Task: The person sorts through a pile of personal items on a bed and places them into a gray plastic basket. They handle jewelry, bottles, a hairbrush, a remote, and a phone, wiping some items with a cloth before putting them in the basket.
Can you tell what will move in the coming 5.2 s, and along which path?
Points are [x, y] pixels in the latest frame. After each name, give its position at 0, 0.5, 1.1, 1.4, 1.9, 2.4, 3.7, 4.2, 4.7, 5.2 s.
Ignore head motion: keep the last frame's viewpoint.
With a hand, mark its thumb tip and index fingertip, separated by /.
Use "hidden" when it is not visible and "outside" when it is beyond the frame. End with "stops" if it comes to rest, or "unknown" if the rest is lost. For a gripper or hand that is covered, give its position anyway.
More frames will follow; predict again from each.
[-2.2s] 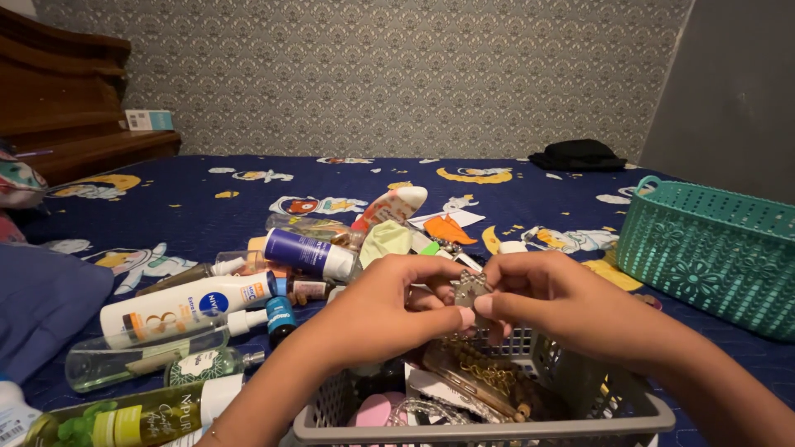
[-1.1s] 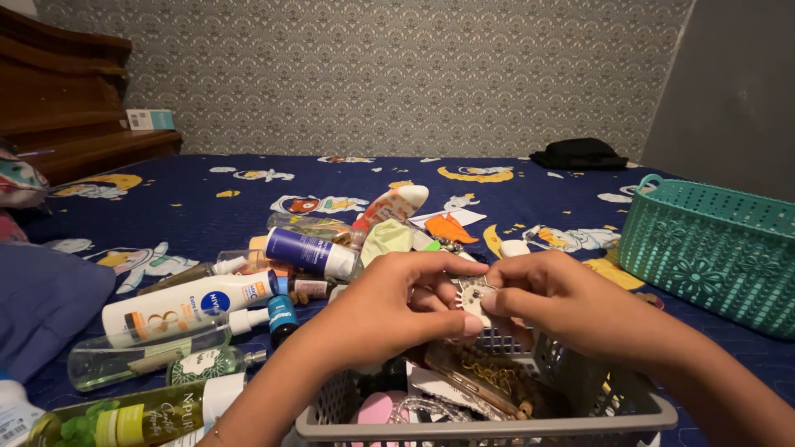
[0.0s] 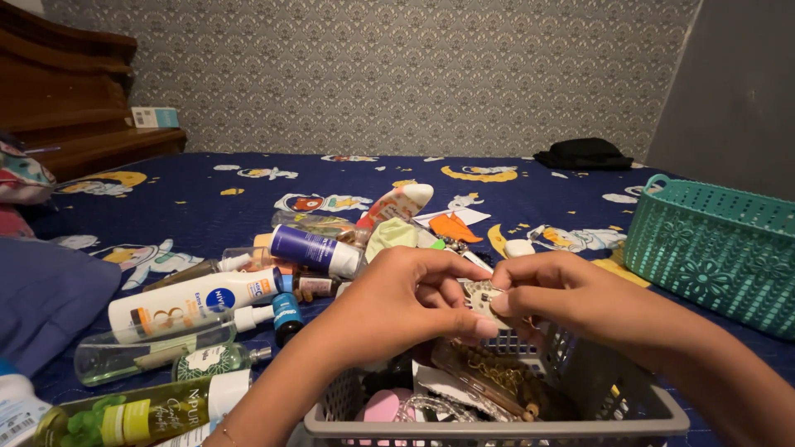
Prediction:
left hand: [489, 334]/[498, 289] [489, 341]/[495, 291] [491, 348]/[486, 300] [490, 352]/[482, 300] [489, 344]/[482, 290] [484, 356]/[467, 308] [478, 330]/[470, 286] [493, 348]/[478, 288] [497, 341]/[478, 301] [504, 350]/[487, 294]
right hand: [494, 302]/[513, 323] [488, 304]/[514, 324] [487, 312]/[512, 331] [487, 314]/[514, 328] [489, 306]/[503, 324] [492, 320]/[516, 331] [491, 308]/[506, 324] [490, 301]/[494, 325] [490, 299]/[507, 336] [492, 299]/[479, 317]

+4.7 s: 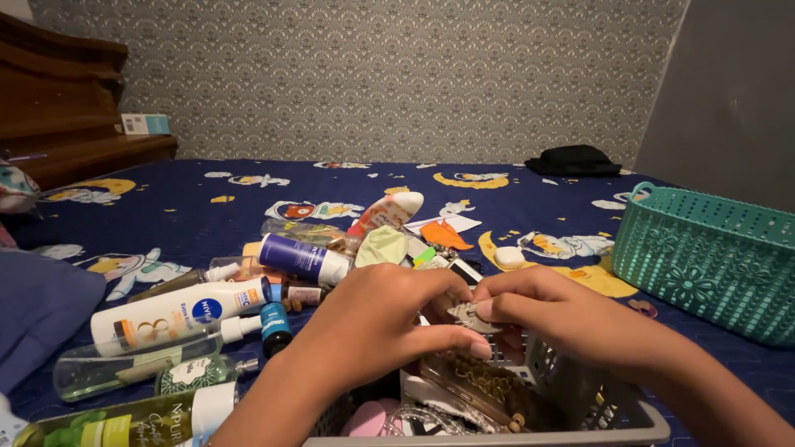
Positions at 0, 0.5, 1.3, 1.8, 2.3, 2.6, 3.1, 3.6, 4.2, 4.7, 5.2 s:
flat silver brooch: [473, 318] [474, 314] [463, 331] [457, 325] [459, 316] [460, 316] [461, 315] [462, 315] [461, 314] [462, 335] [462, 357]
left hand: [481, 351]/[463, 311] [488, 361]/[471, 304] [474, 362]/[460, 319] [458, 347]/[434, 323] [462, 350]/[446, 299] [467, 351]/[446, 301] [463, 347]/[449, 297] [461, 346]/[446, 299] [466, 352]/[453, 301] [437, 242]/[429, 243] [434, 278]/[421, 284]
right hand: [476, 309]/[492, 346] [477, 309]/[465, 326] [467, 323]/[460, 333] [465, 317]/[461, 327] [465, 311]/[460, 320] [465, 309]/[460, 322] [469, 308]/[456, 309] [460, 311]/[469, 328] [463, 308]/[462, 329] [497, 293]/[491, 296] [613, 306]/[595, 283]

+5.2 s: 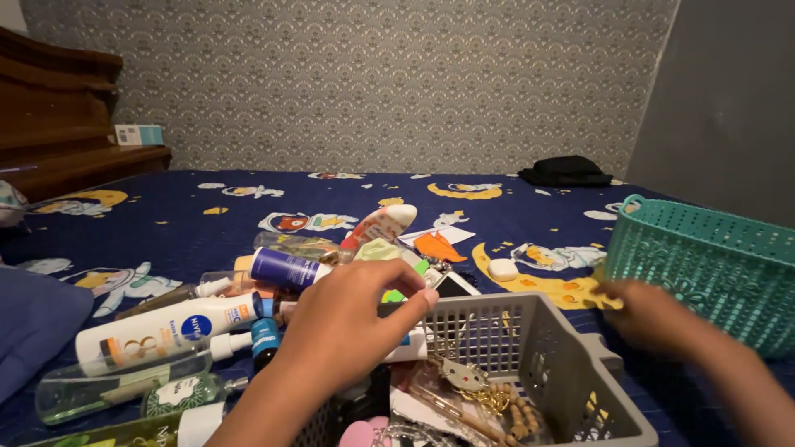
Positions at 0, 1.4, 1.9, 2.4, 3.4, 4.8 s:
shiny metal ornament with beads: [441, 267] [441, 267] [466, 249] [489, 232] [473, 329] [474, 332]
left hand: [431, 295]/[418, 301] [422, 297]/[414, 308] [415, 292]/[408, 305] [421, 295]/[414, 307] [435, 290]/[442, 280] [456, 327]/[449, 332]
right hand: [609, 319]/[591, 296] [520, 311]/[505, 271] [450, 279]/[431, 269] [516, 246]/[513, 245] [483, 331]/[484, 319] [482, 316]/[460, 308]

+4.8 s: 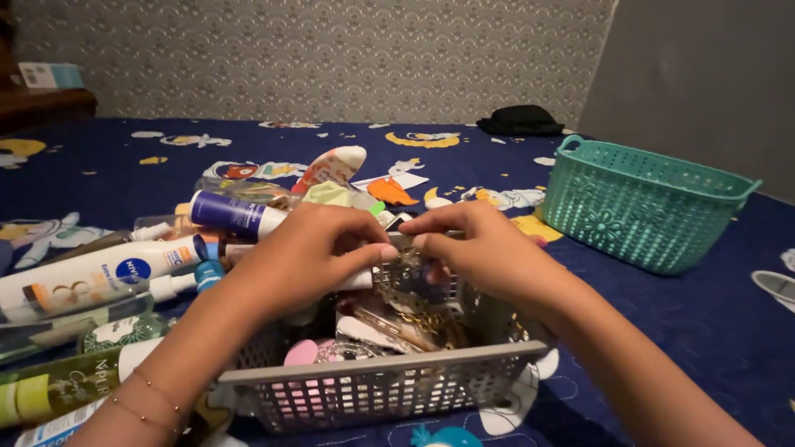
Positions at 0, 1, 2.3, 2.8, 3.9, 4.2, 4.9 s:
shiny metal ornament with beads: [405, 255] [398, 265] [402, 255] [404, 256] [441, 309] stops
left hand: [390, 252]/[385, 258] [403, 287]/[365, 303] [401, 281]/[347, 293] [402, 281]/[352, 297] [242, 236]/[271, 237] [253, 297]/[253, 287] [258, 273]/[256, 272]
right hand: [415, 242]/[397, 238] [395, 284]/[384, 274] [404, 260]/[391, 261] [404, 260]/[397, 264] [475, 192]/[465, 206] [486, 260]/[477, 240] [475, 229]/[462, 222]

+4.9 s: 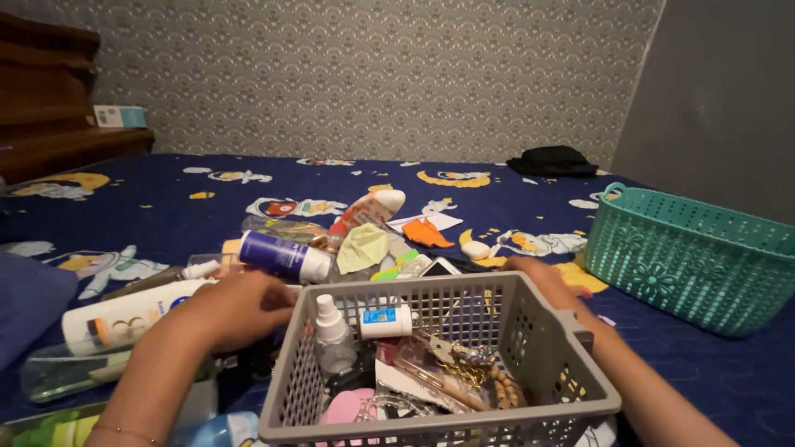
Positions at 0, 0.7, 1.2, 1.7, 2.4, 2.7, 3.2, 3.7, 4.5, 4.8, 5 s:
black bead string with green tassel: [470, 264] [440, 278] [429, 294] [432, 320] [426, 328] [440, 327] [448, 332] [441, 333] [416, 337] [408, 363] [410, 370]
left hand: [300, 316]/[296, 313] [418, 293]/[433, 311] [425, 274]/[426, 264] [410, 268]/[422, 235] [411, 281]/[429, 242] [402, 278]/[430, 249] [451, 332]/[438, 327] [442, 323]/[442, 322] [420, 252]/[408, 280] [389, 222]/[395, 299] [373, 216]/[392, 276]
right hand: [513, 275]/[498, 266] [459, 259]/[454, 271] [473, 292]/[450, 274] [475, 272]/[447, 249] [433, 306]/[436, 315] [490, 240]/[489, 257] [483, 237]/[487, 248] [483, 238]/[489, 248] [562, 215]/[551, 226] [530, 286]/[521, 285] [516, 277]/[508, 266]

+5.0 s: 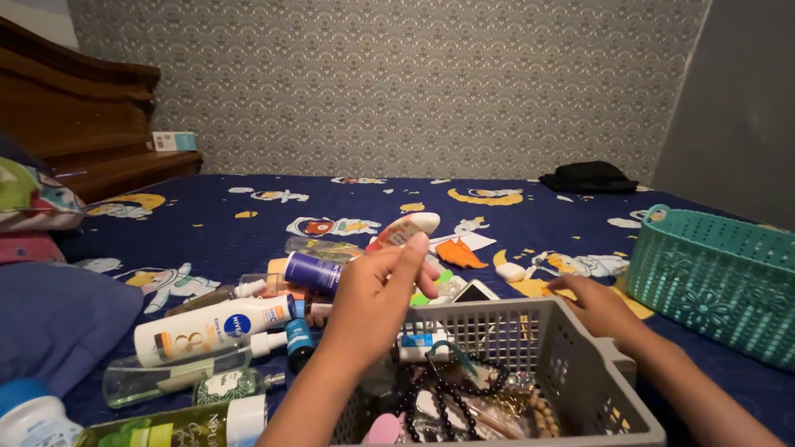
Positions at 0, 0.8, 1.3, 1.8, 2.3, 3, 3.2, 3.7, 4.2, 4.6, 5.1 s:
silver chain bracelet: hidden hidden [509, 220] [489, 307] [483, 317] [467, 316] [465, 320] [471, 329] [489, 346] [489, 348] [479, 342]
left hand: [421, 240]/[438, 297] [413, 230]/[437, 293] [447, 267]/[437, 293] [466, 302]/[482, 285] [448, 290]/[474, 276] [445, 288]/[463, 265] [444, 285]/[461, 260] [443, 287]/[459, 264] [469, 282]/[462, 288] [485, 334]/[483, 321] [475, 316]/[484, 302]
right hand: [556, 298]/[547, 287] [474, 282]/[484, 294] [520, 205]/[509, 222] [501, 313]/[490, 287] [494, 320]/[475, 291] [501, 310]/[496, 316] [495, 325]/[480, 330] [480, 347]/[488, 356] [484, 331]/[477, 339] [487, 311]/[499, 351] [499, 294]/[476, 311]

